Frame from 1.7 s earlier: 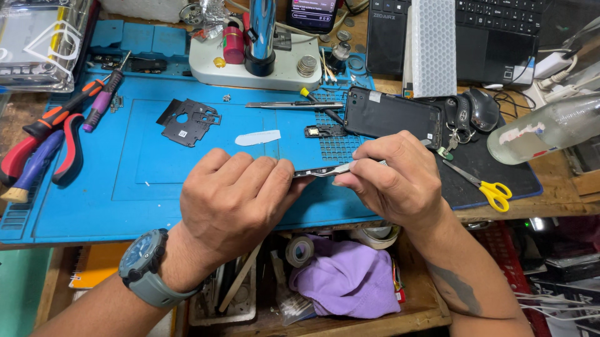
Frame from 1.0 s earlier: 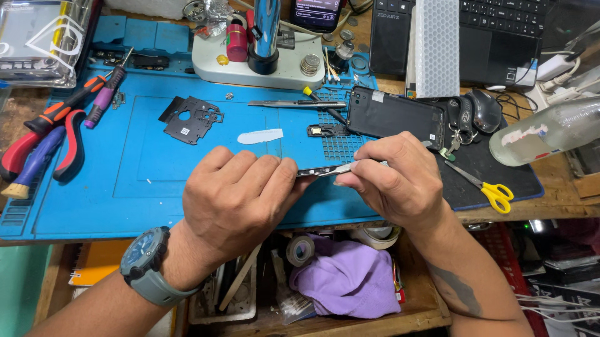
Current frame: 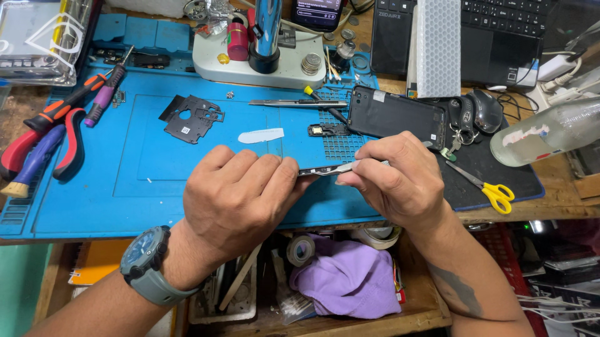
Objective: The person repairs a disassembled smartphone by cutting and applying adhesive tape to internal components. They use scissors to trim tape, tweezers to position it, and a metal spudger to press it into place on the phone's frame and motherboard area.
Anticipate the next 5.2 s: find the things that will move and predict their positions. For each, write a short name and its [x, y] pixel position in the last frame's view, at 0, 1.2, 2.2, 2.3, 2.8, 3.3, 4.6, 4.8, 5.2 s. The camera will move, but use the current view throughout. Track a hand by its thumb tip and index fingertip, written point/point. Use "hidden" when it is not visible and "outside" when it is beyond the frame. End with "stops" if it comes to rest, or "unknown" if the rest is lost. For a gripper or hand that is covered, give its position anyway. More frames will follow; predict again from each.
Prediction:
disassembled smartphone frame: [304, 172] [303, 172] [304, 171] [304, 171] [303, 172] [303, 172] [299, 166] [299, 165] [295, 148]
curved metal tweezers: [355, 165] [355, 165] [365, 194] [371, 190] [365, 165] [364, 167] [388, 181] [388, 195] [378, 279]
left hand: [307, 176]/[278, 183] [308, 176]/[279, 184] [307, 176]/[278, 181] [307, 176]/[278, 181] [305, 176]/[279, 182] [304, 177]/[278, 183] [307, 177]/[276, 178] [308, 179]/[275, 183] [306, 164]/[270, 165]
right hand: [336, 178]/[356, 164] [337, 177]/[360, 163] [327, 229]/[358, 174] [332, 225]/[361, 169] [342, 172]/[342, 164] [338, 177]/[337, 167] [364, 176]/[362, 178] [362, 201]/[363, 201] [368, 299]/[348, 296]

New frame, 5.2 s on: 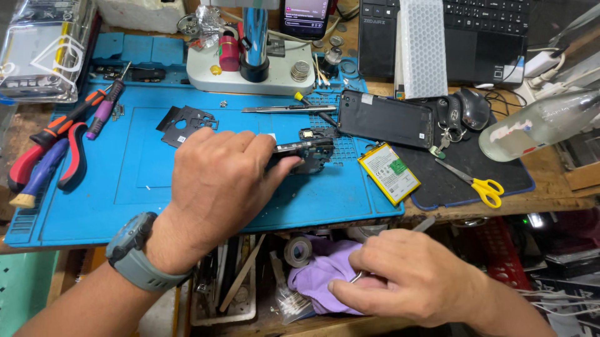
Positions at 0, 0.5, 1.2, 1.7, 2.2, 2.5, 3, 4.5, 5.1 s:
disassembled smartphone frame: [283, 152] [270, 151] [265, 151] [266, 152] [265, 154] [265, 154] [277, 148] [248, 161] [250, 173]
curved metal tweezers: [366, 272] [353, 222] [338, 163] [338, 158] [339, 162] [340, 162] [346, 154] [334, 170] [302, 154]
left hand: [295, 166]/[260, 168] [289, 146]/[262, 136] [285, 172]/[262, 132] [283, 184]/[267, 130] [282, 184]/[263, 133] [286, 183]/[264, 133] [300, 164]/[261, 149] [268, 172]/[222, 173] [269, 186]/[226, 184]
right hand: [358, 293]/[337, 290] [334, 201]/[346, 153] [313, 179]/[313, 140] [313, 178]/[308, 142] [312, 180]/[307, 143] [313, 174]/[307, 142] [312, 173]/[322, 121] [335, 178]/[322, 157] [297, 153]/[291, 152]

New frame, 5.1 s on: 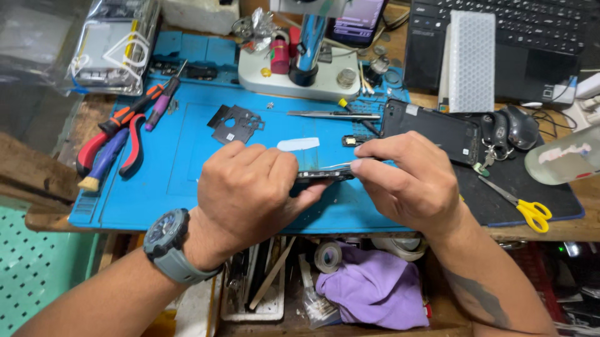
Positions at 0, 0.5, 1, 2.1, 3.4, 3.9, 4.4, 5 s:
right hand: [353, 160]/[353, 160] [352, 175]/[342, 173] [353, 176]/[342, 176] [352, 177]/[341, 177] [351, 175]/[338, 173] stops

